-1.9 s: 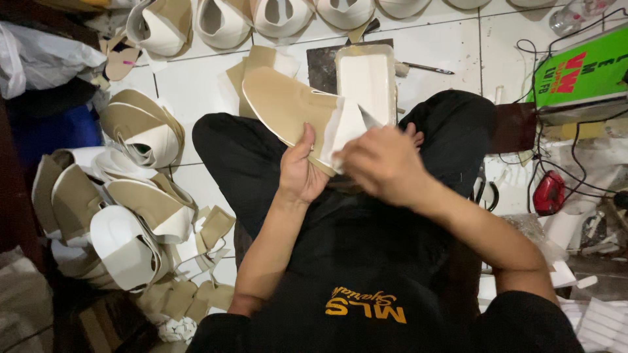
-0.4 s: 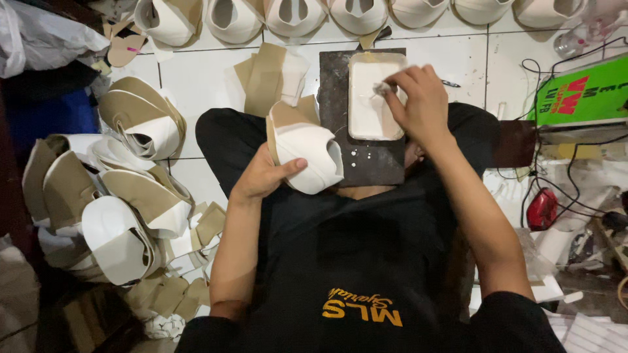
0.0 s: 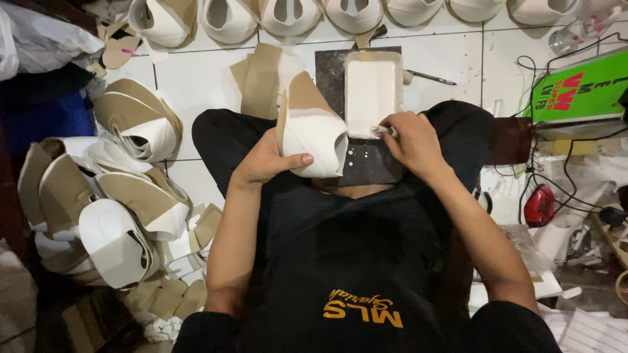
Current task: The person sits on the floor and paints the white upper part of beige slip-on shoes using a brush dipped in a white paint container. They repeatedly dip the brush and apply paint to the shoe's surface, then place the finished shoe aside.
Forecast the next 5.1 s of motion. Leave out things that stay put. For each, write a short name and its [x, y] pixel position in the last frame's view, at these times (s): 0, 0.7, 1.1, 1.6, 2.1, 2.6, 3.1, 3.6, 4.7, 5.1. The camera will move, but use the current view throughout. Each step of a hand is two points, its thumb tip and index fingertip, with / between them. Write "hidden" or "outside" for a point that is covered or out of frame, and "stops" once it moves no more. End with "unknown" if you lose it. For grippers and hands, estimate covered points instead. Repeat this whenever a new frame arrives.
beige and white shoe upper: [310, 129] [329, 133] [319, 123] [315, 124] [314, 125] [328, 133] [337, 142] [320, 132] [314, 146] [337, 138]
small white wad applicator: [382, 130] [345, 151] [354, 158] [362, 153] [352, 154] [379, 144] [375, 123] [364, 137] [404, 114] [371, 143]
left hand: [319, 166]/[320, 136] [334, 166]/[344, 149] [327, 155]/[329, 128] [339, 163]/[329, 125] [354, 175]/[349, 145] [348, 193]/[348, 151] [356, 191]/[363, 161] [341, 180]/[331, 131] [343, 200]/[342, 159] [334, 162]/[336, 132]
right hand: [388, 139]/[387, 128] [357, 156]/[349, 152] [368, 164]/[357, 161] [372, 156]/[367, 153] [363, 153]/[364, 151] [383, 145]/[385, 137] [369, 141]/[375, 138] [366, 146]/[366, 140] [391, 130]/[399, 121] [368, 152]/[372, 143]

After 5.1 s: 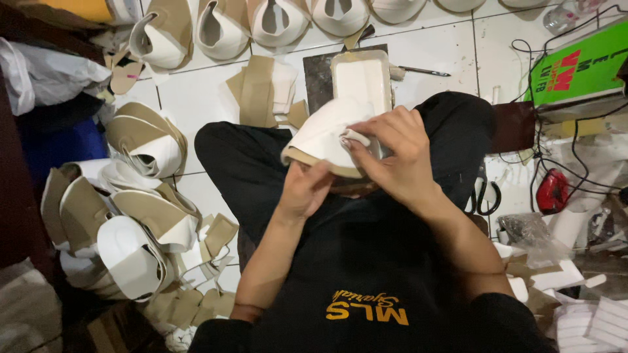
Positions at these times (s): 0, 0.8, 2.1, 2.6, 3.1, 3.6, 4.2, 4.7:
beige and white shoe upper: [326, 137] [322, 145] [290, 144] [297, 142] [324, 131] [321, 133] [322, 131] [336, 148]
small white wad applicator: [353, 138] [379, 114] [365, 83] [371, 124] [360, 138] [346, 131] [349, 138] [378, 106]
left hand: [325, 161]/[325, 131] [335, 171]/[327, 137] [301, 173]/[290, 140] [299, 166]/[288, 131] [326, 149]/[330, 123] [311, 141]/[338, 123] [299, 137]/[338, 118] [321, 157]/[344, 136]
right hand: [351, 147]/[354, 138] [363, 125]/[370, 118] [367, 92]/[369, 84] [373, 135]/[377, 125] [370, 139]/[371, 125] [352, 140]/[348, 134] [347, 162]/[351, 156] [375, 114]/[377, 106]

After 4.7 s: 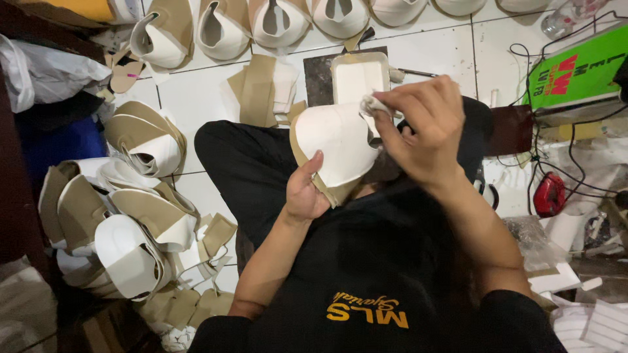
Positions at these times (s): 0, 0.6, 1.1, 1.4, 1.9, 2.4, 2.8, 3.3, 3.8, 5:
beige and white shoe upper: [334, 147] [319, 136] [288, 134] [289, 170] [291, 170] [326, 163] [329, 178] [324, 172] [322, 168] [332, 155]
small white wad applicator: [374, 105] [365, 128] [383, 83] [359, 84] [366, 125] [379, 119] [330, 132] [346, 149] [353, 161] [371, 133]
left hand: [319, 157]/[341, 135] [294, 138]/[329, 113] [244, 125]/[284, 101] [267, 138]/[286, 136] [285, 177]/[281, 154] [314, 147]/[323, 147] [327, 147]/[336, 146] [327, 144]/[343, 135] [316, 147]/[324, 131] [318, 150]/[320, 138]
right hand: [371, 113]/[373, 104] [358, 144]/[365, 138] [386, 90]/[390, 82] [359, 90]/[366, 87] [369, 132]/[374, 123] [384, 123]/[379, 113] [338, 133]/[338, 132] [358, 155]/[357, 153] [376, 171]/[368, 169] [369, 140]/[370, 131]

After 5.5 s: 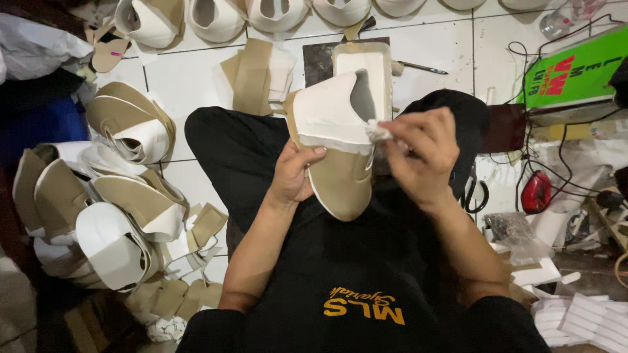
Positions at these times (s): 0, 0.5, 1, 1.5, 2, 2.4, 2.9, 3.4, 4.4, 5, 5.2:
beige and white shoe upper: [334, 143] [335, 129] [340, 146] [339, 154] [346, 126] [340, 134] [328, 131] [328, 139] [345, 155] [377, 123] [378, 116]
small white wad applicator: [377, 130] [351, 138] [385, 112] [394, 130] [334, 160] [338, 163] [340, 154] [362, 124] [414, 116] [420, 140] [421, 147]
left hand: [324, 156]/[322, 130] [345, 170]/[347, 137] [336, 170]/[336, 143] [323, 167]/[327, 137] [346, 178]/[350, 146] [305, 149]/[336, 126] [313, 146]/[333, 122] [316, 153]/[324, 125] [296, 131]/[337, 110] [361, 127]/[389, 100] [362, 126]/[386, 99]
right hand: [380, 137]/[381, 132] [351, 144]/[352, 138] [383, 122]/[387, 120] [388, 136]/[391, 130] [344, 157]/[346, 155] [345, 168]/[342, 163] [348, 150]/[353, 147] [366, 127]/[373, 119] [406, 124]/[412, 113] [425, 142]/[425, 135] [424, 145]/[426, 139]

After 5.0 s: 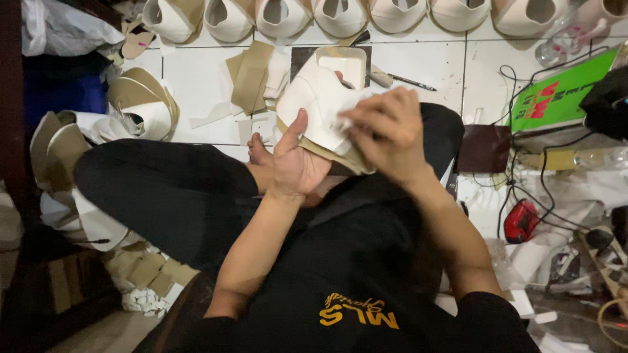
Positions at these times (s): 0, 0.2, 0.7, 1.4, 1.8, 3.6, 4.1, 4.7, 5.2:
beige and white shoe upper: [319, 110] [322, 106] [318, 108] [343, 105] [329, 110] outside outside outside outside
small white wad applicator: [342, 123] [345, 131] [358, 98] [394, 63] [361, 95] hidden hidden [326, 55] [359, 107]
left hand: [302, 110]/[332, 91] [305, 111]/[334, 91] [315, 122]/[319, 96] [344, 117]/[348, 89] [337, 139]/[337, 111] [212, 72]/[225, 80] [215, 72]/[225, 77] [139, 133]/[135, 128] [147, 145]/[127, 139]
right hand: [347, 126]/[346, 118] [349, 129]/[349, 123] [358, 105]/[357, 99] [389, 67]/[397, 64] [359, 91]/[368, 85] outside outside [323, 64]/[323, 51] [362, 107]/[365, 107]

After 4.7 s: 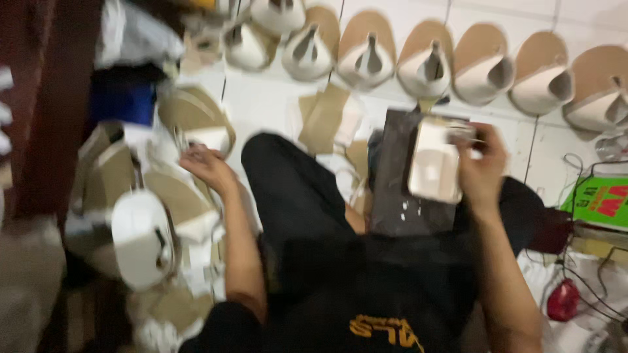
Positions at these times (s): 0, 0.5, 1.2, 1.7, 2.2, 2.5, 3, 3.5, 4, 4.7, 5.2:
beige and white shoe upper: [194, 123] [194, 123] [216, 148] [278, 180] [270, 177] [266, 183] [272, 180] [384, 153] [394, 157] [393, 165] [392, 168]
small white wad applicator: [461, 135] [479, 190] [490, 192] [448, 157] [439, 158] [443, 182] [451, 188] [499, 177] [466, 184] [421, 224] [415, 231]
left hand: [206, 159]/[204, 153] [208, 171]/[189, 163] [208, 173]/[212, 158] [270, 207]/[247, 205] [265, 202]/[241, 203] [254, 208]/[237, 201] [264, 200]/[277, 181] [381, 171]/[384, 149] [406, 194]/[405, 170] [404, 182]/[417, 174] [408, 194]/[419, 184]
right hand: [452, 142]/[460, 131] [484, 192]/[487, 192] [498, 194]/[499, 194] [450, 166]/[454, 159] [438, 167]/[443, 162] [446, 188]/[451, 184] [448, 198]/[456, 192] [497, 188]/[505, 179] [462, 190]/[469, 181] [428, 230]/[430, 229] [428, 229]/[427, 229]

